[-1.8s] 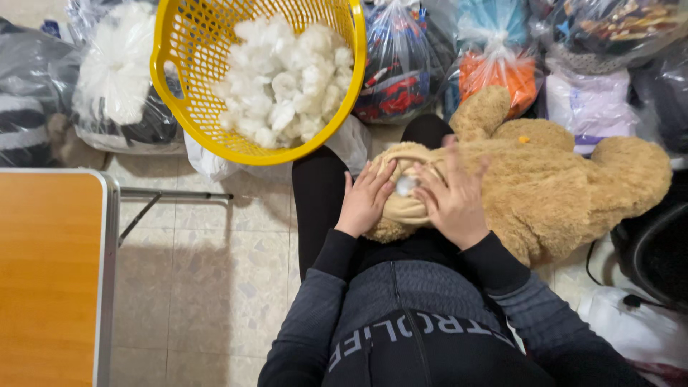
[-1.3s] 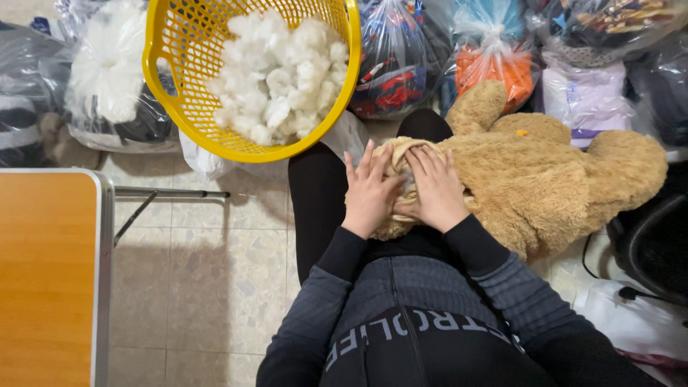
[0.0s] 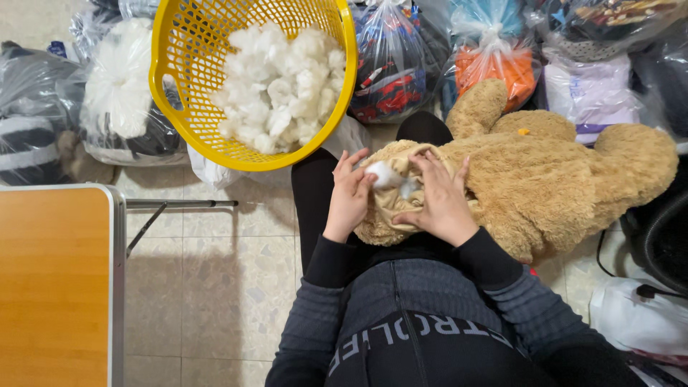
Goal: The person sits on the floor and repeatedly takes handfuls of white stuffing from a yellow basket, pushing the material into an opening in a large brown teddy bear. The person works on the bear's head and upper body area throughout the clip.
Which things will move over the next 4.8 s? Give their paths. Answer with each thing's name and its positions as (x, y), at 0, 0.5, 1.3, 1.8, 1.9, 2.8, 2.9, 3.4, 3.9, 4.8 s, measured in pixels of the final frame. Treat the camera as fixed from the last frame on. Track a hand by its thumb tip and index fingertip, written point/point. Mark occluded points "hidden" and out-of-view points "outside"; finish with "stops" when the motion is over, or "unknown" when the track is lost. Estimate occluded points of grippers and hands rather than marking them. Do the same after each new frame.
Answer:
large brown teddy bear: (518, 183) (502, 186) (502, 170) (517, 173) (520, 174) (517, 172) (517, 174) (515, 178) (510, 182) (516, 178)
white stuffing tuft: (381, 174) (337, 158) hidden hidden hidden hidden hidden hidden hidden hidden
left hand: (372, 177)/(376, 173) (327, 161)/(334, 150) (379, 162)/(380, 154) (405, 189)/(395, 186) (399, 188)/(393, 184) (386, 190)/(383, 189) (387, 190)/(384, 189) (389, 189)/(387, 185) (384, 188)/(382, 183) (409, 183)/(414, 162)
right hand: (395, 222)/(413, 157) (372, 189)/(378, 160) (404, 160)/(405, 153) (409, 187)/(419, 188) (410, 194)/(415, 192) (399, 189)/(403, 183) (396, 191)/(402, 182) (417, 186)/(406, 181) (419, 176)/(411, 175) (409, 206)/(422, 171)

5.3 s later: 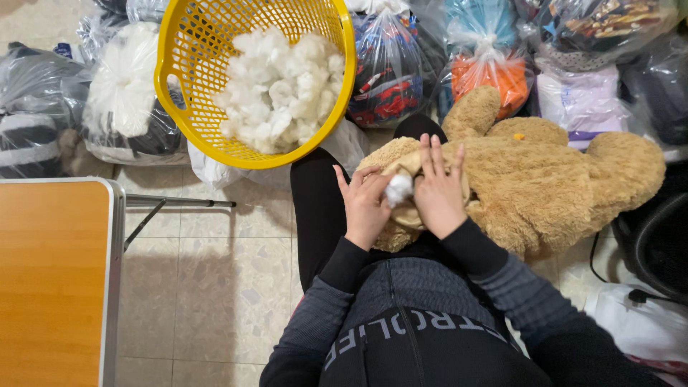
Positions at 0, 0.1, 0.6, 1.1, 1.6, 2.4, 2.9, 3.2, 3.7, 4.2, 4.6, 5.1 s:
large brown teddy bear: (514, 183) (513, 181) (514, 185) (509, 186) (505, 182) (511, 190) (515, 183) (514, 185) (516, 186) (512, 191) (512, 187) (484, 173)
white stuffing tuft: (399, 189) (398, 191) (399, 190) (407, 188) (388, 171) (406, 197) (392, 194) (378, 185) (374, 187) (362, 187) (361, 186) (326, 186)
left hand: (384, 194)/(394, 176) (384, 194)/(394, 178) (382, 193)/(391, 179) (386, 191)/(391, 177) (370, 178)/(370, 166) (405, 203)/(413, 170) (397, 199)/(394, 184) (377, 193)/(369, 174) (374, 185)/(367, 175) (358, 184)/(342, 165) (355, 189)/(347, 175) (324, 193)/(321, 183)
right hand: (420, 188)/(428, 186) (419, 186)/(425, 182) (424, 184)/(427, 190) (427, 188)/(425, 188) (409, 160)/(397, 146) (420, 188)/(421, 190) (392, 221)/(399, 158) (387, 209)/(392, 161) (418, 188)/(407, 182) (401, 196)/(401, 195) (402, 186)/(397, 179) (359, 176)/(350, 165)

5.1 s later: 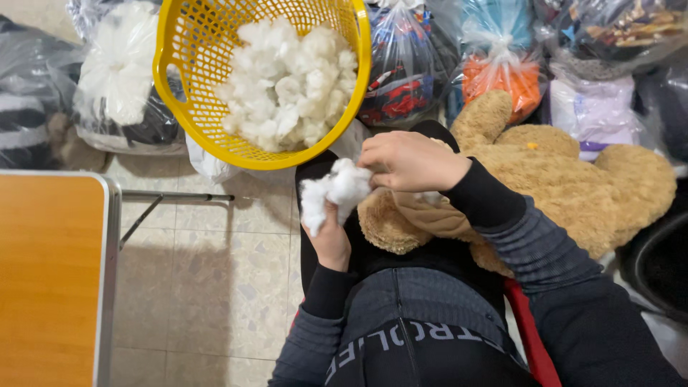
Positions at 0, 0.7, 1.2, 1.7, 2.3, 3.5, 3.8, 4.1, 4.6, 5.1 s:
white stuffing tuft: (335, 190) (269, 112) hidden hidden hidden hidden hidden hidden hidden hidden
white stuffing tuft: hidden hidden (411, 175) (433, 185) (420, 190) (425, 190) (426, 193) (422, 190) (437, 196) (434, 193)
left hand: (331, 196)/(328, 185) (261, 127)/(256, 123) (283, 134)/(274, 122) (410, 184)/(404, 178) (411, 192)/(415, 181) (412, 203)/(403, 178) (411, 200)/(403, 176) (405, 200)/(408, 176) (422, 197)/(427, 190) (437, 212)/(446, 176)
right hand: (373, 183)/(363, 171) (296, 107)/(287, 86) (348, 87)/(350, 83) (439, 192)/(446, 188) (425, 205)/(436, 195) (426, 201)/(430, 193) (425, 206)/(437, 198) (427, 202)/(432, 185) (429, 220)/(443, 158) (439, 203)/(439, 190)

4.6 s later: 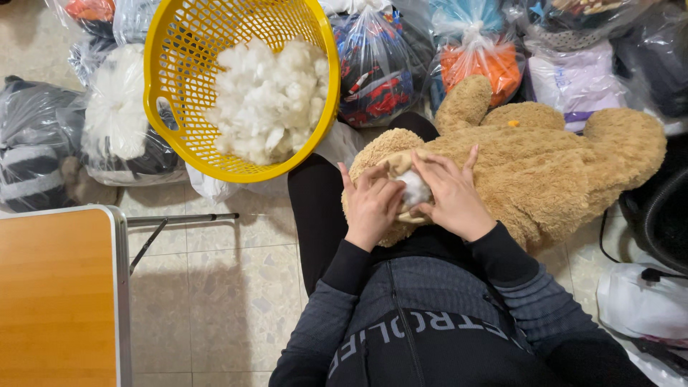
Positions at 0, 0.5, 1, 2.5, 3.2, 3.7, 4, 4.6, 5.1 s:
white stuffing tuft: (414, 189) (411, 187) (398, 190) (311, 179) (243, 120) hidden hidden hidden hidden
white stuffing tuft: hidden hidden hidden hidden hidden hidden (395, 183) (414, 179) (415, 181)
left hand: (401, 192)/(404, 184) (417, 205)/(420, 168) (385, 196)/(391, 184) (290, 180)/(290, 171) (221, 133)/(229, 130) (242, 120)/(247, 109) (305, 143)/(311, 134) (405, 185)/(404, 173) (407, 193)/(404, 170)
right hand: (411, 213)/(414, 151) (421, 195)/(419, 183) (411, 201)/(407, 171) (341, 200)/(324, 154) (255, 112)/(259, 99) (271, 74)/(268, 58) (369, 122)/(371, 114) (410, 189)/(418, 177) (422, 181)/(422, 180)

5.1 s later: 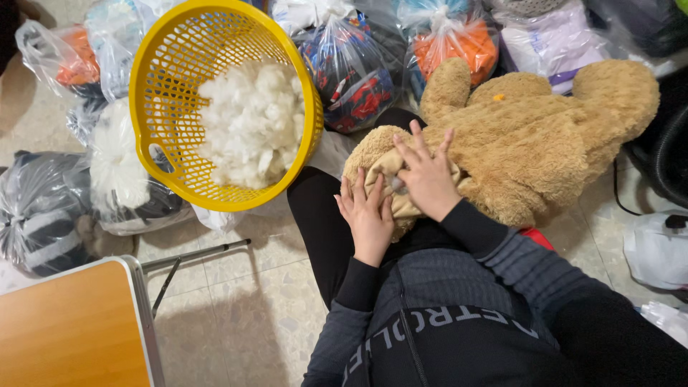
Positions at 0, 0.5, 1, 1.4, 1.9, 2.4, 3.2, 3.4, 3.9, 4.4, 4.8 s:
white stuffing tuft: (397, 184) (399, 180) (398, 179) (381, 198) (348, 202) (379, 215) hidden hidden hidden hidden hidden
left hand: (390, 198)/(382, 176) (384, 199)/(374, 174) (388, 198)/(366, 172) (380, 202)/(378, 189) (353, 202)/(344, 188) (395, 214)/(384, 185) (281, 186)/(248, 182) (339, 186)/(332, 174) (377, 195)/(372, 185) (374, 194)/(368, 184) (370, 194)/(365, 188)
right hand: (405, 182)/(406, 181) (417, 169)/(413, 172) (416, 169)/(405, 177) (395, 193)/(395, 190) (399, 192)/(400, 194) (397, 197)/(395, 200) (411, 179)/(414, 172) (405, 177)/(411, 170) (385, 191)/(379, 184) (392, 188)/(399, 189) (407, 180)/(402, 179)

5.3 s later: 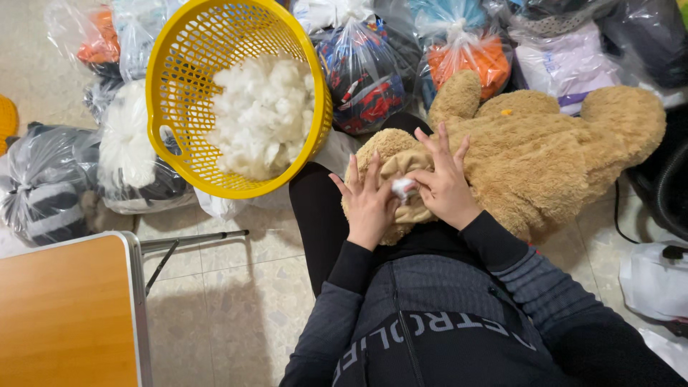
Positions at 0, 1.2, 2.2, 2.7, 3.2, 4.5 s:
large brown teddy bear: (507, 159) (501, 160) (469, 180) (475, 174) (487, 167) (491, 168)
white stuffing tuft: (403, 188) (378, 169) (262, 163) hidden hidden hidden
left hand: (397, 199)/(398, 180) (370, 188)/(368, 196) (278, 165)/(256, 162) (360, 187)/(354, 177) (377, 189)/(359, 174) (367, 189)/(356, 192)
right hand: (418, 183)/(411, 184) (392, 209)/(398, 172) (355, 186)/(353, 179) (397, 198)/(399, 189) (395, 201)/(386, 197) (395, 198)/(401, 198)

